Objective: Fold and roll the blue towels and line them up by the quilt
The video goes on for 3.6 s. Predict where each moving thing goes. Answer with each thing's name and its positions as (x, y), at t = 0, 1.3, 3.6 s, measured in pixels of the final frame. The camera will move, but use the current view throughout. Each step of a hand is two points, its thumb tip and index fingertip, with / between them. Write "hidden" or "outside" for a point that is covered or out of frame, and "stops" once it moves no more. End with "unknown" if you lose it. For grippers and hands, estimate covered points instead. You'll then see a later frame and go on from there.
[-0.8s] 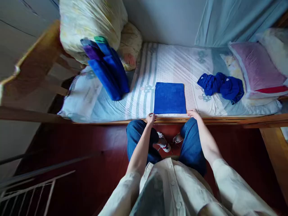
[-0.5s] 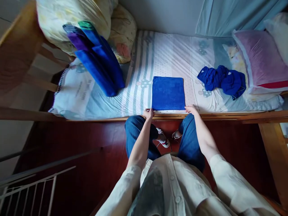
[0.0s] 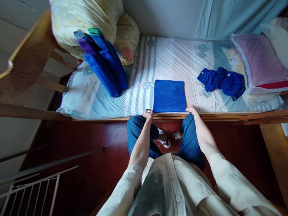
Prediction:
left hand: (152, 111)/(152, 110) (153, 104)/(152, 104) (152, 109)/(152, 108)
right hand: (183, 109)/(184, 109) (183, 103)/(184, 102) (183, 108)/(184, 107)

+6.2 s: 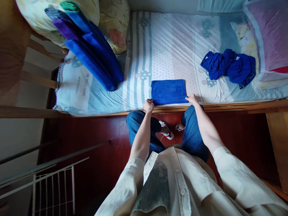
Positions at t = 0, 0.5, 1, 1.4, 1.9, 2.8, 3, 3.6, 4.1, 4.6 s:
left hand: (152, 100)/(152, 101) (152, 100)/(152, 101) (151, 100)/(152, 100) (151, 100)/(152, 100) (158, 106)/(158, 98) (152, 104)/(157, 101) (153, 101)/(155, 97) (152, 100)/(151, 98) (151, 100)/(151, 98) (153, 99)/(155, 95)
right hand: (184, 98)/(186, 99) (183, 98)/(186, 100) (184, 98)/(186, 99) (184, 98)/(185, 98) (182, 102)/(179, 98) (185, 100)/(181, 97) (184, 97)/(182, 94) (182, 95)/(184, 97) (183, 96)/(184, 97) (182, 96)/(179, 93)

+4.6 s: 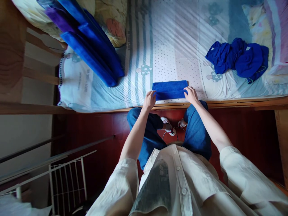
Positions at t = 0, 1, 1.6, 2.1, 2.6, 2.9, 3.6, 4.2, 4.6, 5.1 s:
blue towel: (171, 91) (170, 92) (171, 93) (170, 93) (170, 93) (170, 93) (170, 93) (175, 84) (172, 77) (136, 69)
left hand: (155, 95)/(157, 91) (155, 101)/(159, 96) (154, 101)/(157, 96) (153, 93)/(151, 93) (152, 93)/(151, 92) (150, 95)/(149, 93) (155, 89)/(152, 96) (166, 79)/(163, 78) (171, 74)/(162, 58) (150, 87)/(141, 81)

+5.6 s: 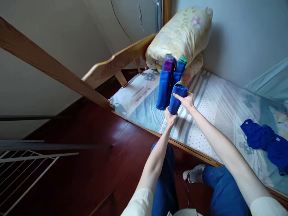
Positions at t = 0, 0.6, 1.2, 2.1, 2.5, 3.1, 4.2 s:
blue towel: (177, 100) (174, 92) (173, 88) (173, 92) stops
blue towel: (253, 134) (253, 134) (253, 134) (253, 134) (253, 134) (267, 139) (263, 201)
left hand: (176, 113)/(170, 106) (173, 107)/(167, 100) (173, 108)/(169, 99) (198, 150)/(200, 141) (195, 148)/(198, 141) (195, 148)/(197, 140) outside
right hand: (172, 92)/(176, 93) (168, 92)/(173, 89) (169, 96)/(177, 87) (235, 159)/(236, 155) (246, 146)/(247, 143) (270, 149)/(268, 147) outside

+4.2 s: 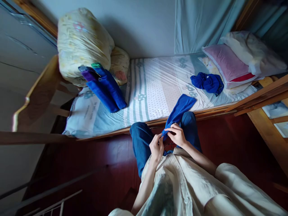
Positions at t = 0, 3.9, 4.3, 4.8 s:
blue towel: (178, 113) (142, 138) (149, 126) (164, 131)
left hand: (161, 136)/(164, 135) (44, 136)/(41, 137) (51, 136)/(47, 140) (76, 139)/(77, 138)
right hand: (167, 131)/(162, 130) (215, 127)/(213, 127) (225, 111)/(221, 111) unknown

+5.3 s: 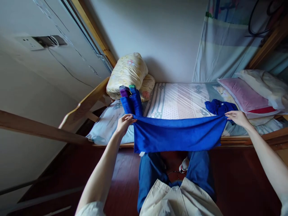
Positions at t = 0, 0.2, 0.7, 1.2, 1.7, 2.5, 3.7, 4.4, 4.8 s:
blue towel: (178, 134) (181, 111) (178, 112) (178, 120) (179, 123) (175, 119) stops
left hand: (135, 114)/(132, 116) (134, 102)/(132, 104) (144, 123)/(144, 123) (146, 133)/(148, 135) (143, 136)/(145, 138) (168, 134)/(167, 128) (169, 133)/(168, 127) (148, 132)/(148, 127) (173, 128)/(174, 122)
right hand: (223, 111)/(226, 115) (226, 102)/(224, 102) (210, 118)/(208, 118) (208, 130)/(205, 131) (211, 134)/(207, 133) (175, 127)/(173, 123) (177, 126)/(177, 121) (174, 127)/(174, 123) (174, 127)/(174, 123)

